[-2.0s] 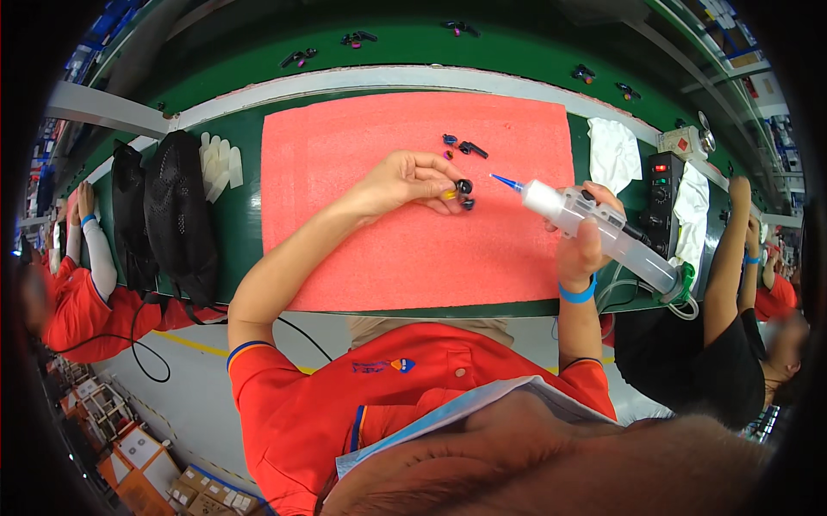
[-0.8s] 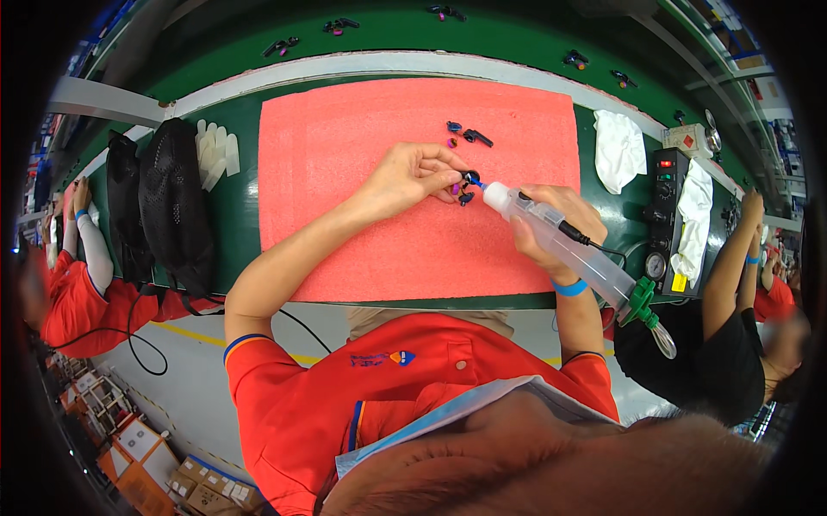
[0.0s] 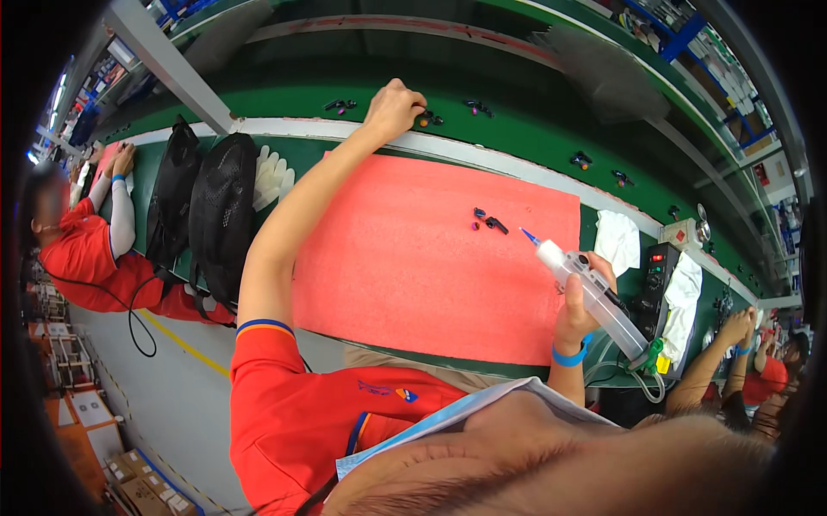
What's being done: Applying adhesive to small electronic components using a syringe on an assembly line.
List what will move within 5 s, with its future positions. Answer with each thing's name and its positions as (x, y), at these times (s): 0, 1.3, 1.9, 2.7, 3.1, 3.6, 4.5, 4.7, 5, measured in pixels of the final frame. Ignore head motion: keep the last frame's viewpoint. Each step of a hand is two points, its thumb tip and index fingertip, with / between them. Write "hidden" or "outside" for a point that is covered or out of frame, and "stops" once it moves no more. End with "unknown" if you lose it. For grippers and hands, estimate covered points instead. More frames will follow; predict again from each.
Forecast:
clear adhesive syringe with blue tip: (591, 298) (566, 312) (557, 311) (561, 309) (576, 310) (578, 312) (555, 316) stops
black earpiece assembly: (428, 119) (370, 116) stops
black earpiece assembly: hidden (507, 248) hidden hidden (500, 250) (488, 256) stops
left hand: (417, 109)/(421, 102) (481, 257)/(480, 255) unknown
right hand: (566, 277)/(588, 254) (533, 283)/(551, 266) (523, 281)/(538, 268) (527, 281)/(541, 265) (538, 284)/(557, 265) (547, 291)/(562, 268) (519, 291)/(534, 271) stops

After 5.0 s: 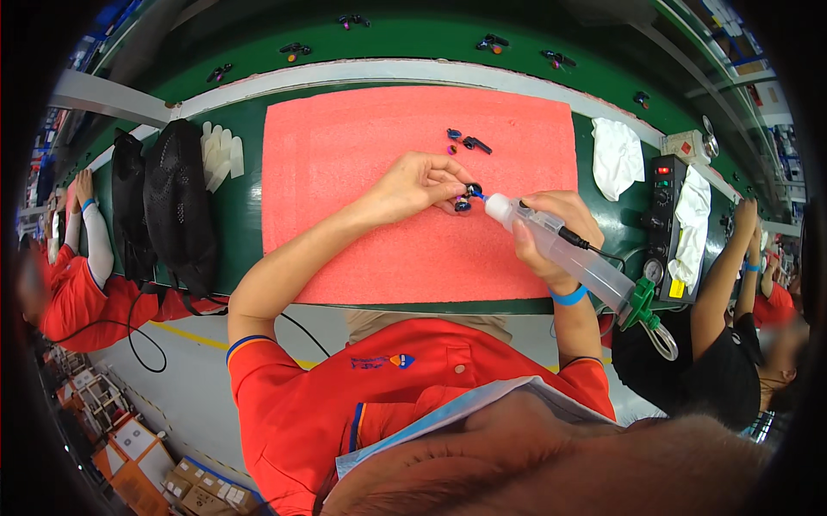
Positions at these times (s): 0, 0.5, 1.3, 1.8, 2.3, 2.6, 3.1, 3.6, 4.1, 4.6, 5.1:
clear adhesive syringe with blue tip: (562, 250) (613, 236) (612, 232) (585, 247) (571, 248) (567, 249) (571, 247) (608, 247) (570, 257) stops
black earpiece assembly: (469, 195) (415, 69) (295, 45) stops
black earpiece assembly: (353, 21) (353, 21) (364, 18) (493, 183) (492, 183) (492, 184) (493, 184) (492, 192) (477, 191) stops
left hand: (463, 189)/(472, 185) (416, 64)/(421, 60) (355, 19)/(354, 20) (472, 182)/(468, 180) (472, 183)/(468, 181) (473, 185)/(468, 182) (473, 183)/(469, 181) (465, 187)/(471, 182) (464, 185)/(473, 179) unknown
right hand: (516, 223)/(531, 199) (595, 220)/(616, 184) (595, 214)/(605, 180) (542, 219)/(562, 194) (528, 213)/(547, 194) (526, 214)/(542, 195) (529, 214)/(544, 193) (577, 228)/(595, 194) (528, 226)/(547, 203) (522, 224)/(537, 202) (523, 224)/(537, 202)

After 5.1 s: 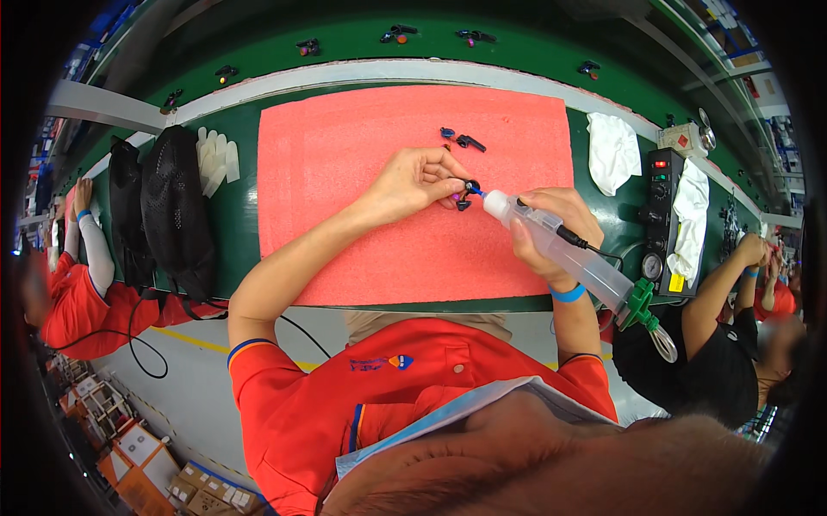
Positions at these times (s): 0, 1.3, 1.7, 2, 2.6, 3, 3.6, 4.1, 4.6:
clear adhesive syringe with blue tip: (560, 250) (687, 308) (679, 324) (664, 285) (599, 248) (589, 242) (590, 237) (611, 246) (613, 241)
black earpiece assembly: (468, 191) (334, 43) stops
black earpiece assembly: (398, 32) hidden (385, 49) (475, 166) (484, 181) (484, 182) (483, 183) (482, 190) (465, 191)
left hand: (461, 185)/(467, 180) (376, 26)/(380, 17) (374, 32)/(377, 26) (447, 155)/(446, 151) (462, 181)/(460, 180) (463, 182)/(462, 181) (463, 183)/(461, 182) (458, 183)/(463, 179) (454, 185)/(463, 182)
right hand: (517, 219)/(530, 197) (553, 209)/(584, 183) (550, 214)/(578, 185) (550, 216)/(570, 183) (521, 208)/(538, 188) (516, 208)/(534, 188) (520, 205)/(535, 184) (566, 234)/(593, 192) (568, 224)/(587, 183)

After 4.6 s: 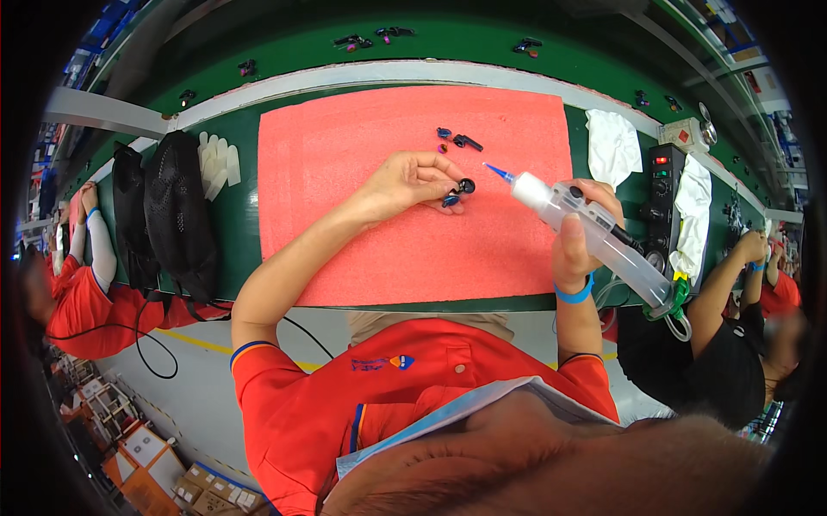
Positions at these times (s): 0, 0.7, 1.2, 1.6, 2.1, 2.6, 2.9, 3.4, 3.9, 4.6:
clear adhesive syringe with blue tip: (593, 236) (558, 247) (559, 247) (659, 225) (650, 183) (634, 203) stops
black earpiece assembly: (459, 191) (460, 194) (463, 194) (431, 186) (496, 191) (536, 194) (568, 179) (572, 176) (576, 174) hidden
left hand: (451, 185)/(460, 182) (452, 187)/(462, 182) (456, 188)/(464, 183) (415, 165)/(413, 159) (477, 178)/(475, 176) (514, 180)/(509, 180) (555, 166)/(548, 168) (574, 170)/(566, 170) (564, 158)/(557, 161) unknown
right hand: (565, 222)/(583, 180) (511, 220)/(527, 197) (517, 218)/(529, 195) (652, 195)/(658, 180) (638, 172)/(627, 171) (602, 172)/(612, 170) (586, 181)/(583, 180) (576, 180)/(576, 177) (588, 177)/(586, 174) (578, 180)/(581, 178)

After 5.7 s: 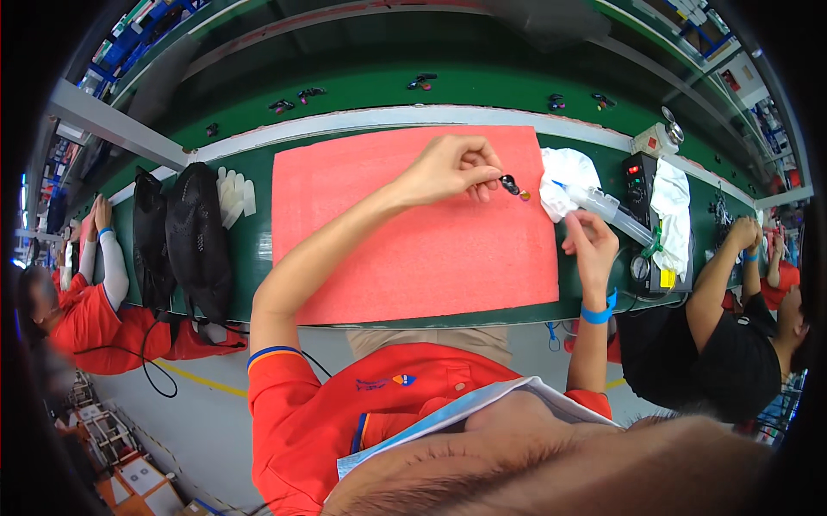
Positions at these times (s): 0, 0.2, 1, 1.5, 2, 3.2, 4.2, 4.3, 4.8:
clear adhesive syringe with blue tip: (610, 212) (610, 212) (650, 188) (598, 168) (540, 186) (526, 242) (541, 239) (545, 230) (526, 251)
black earpiece assembly: (512, 186) (466, 181) (302, 98) stops
black earpiece assembly: (310, 94) (310, 94) hidden hidden (420, 165) (443, 201) (440, 200) (442, 201) (430, 210)
left hand: (496, 174)/(492, 177) (458, 165)/(460, 167) (327, 88)/(324, 86) (295, 93)/(299, 91) (409, 160)/(408, 162) (435, 211)/(435, 209) stops
right hand: (570, 221)/(571, 215) (598, 227)/(593, 220) (676, 201)/(658, 173) (637, 174)/(599, 137) (576, 179)/(530, 156) (480, 226)/(497, 199) (503, 231)/(527, 193) (517, 226)/(541, 188) (489, 240)/(510, 208)

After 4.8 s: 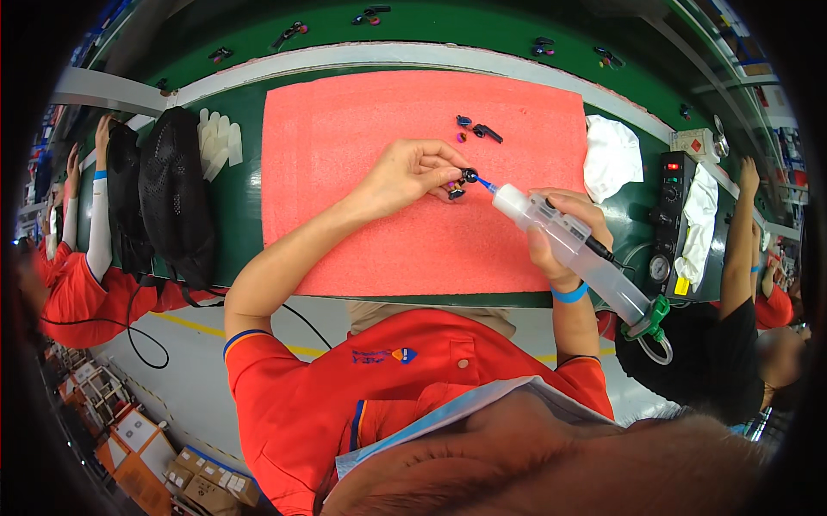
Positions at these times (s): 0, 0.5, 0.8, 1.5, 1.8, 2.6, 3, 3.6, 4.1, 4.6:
clear adhesive syringe with blue tip: (572, 253) (559, 247) (559, 248) (582, 246) (579, 238) (585, 237) (588, 249) (577, 241) (567, 242) (560, 240)
black earpiece assembly: (464, 182) (464, 185) (465, 185) (426, 65) (404, 16) (391, 13) stops
black earpiece assembly: (371, 14) (371, 14) (371, 14) (371, 14) (371, 14) (391, 43) (400, 57) (477, 175) stops
left hand: (458, 172)/(467, 169) (459, 175)/(467, 169) (460, 175)/(467, 171) (426, 58)/(423, 51) (392, 12)/(395, 4) (326, 18)/(330, 15) (376, 43)/(378, 34) (448, 168)/(447, 162) (454, 173)/(451, 170) (455, 176)/(453, 174)
right hand: (528, 227)/(558, 194) (512, 217)/(536, 189) (512, 218)/(537, 193) (550, 217)/(584, 189) (544, 208)/(582, 184) (549, 201)/(583, 177) (551, 212)/(585, 186) (534, 216)/(562, 181) (519, 215)/(549, 186) (512, 208)/(539, 182)

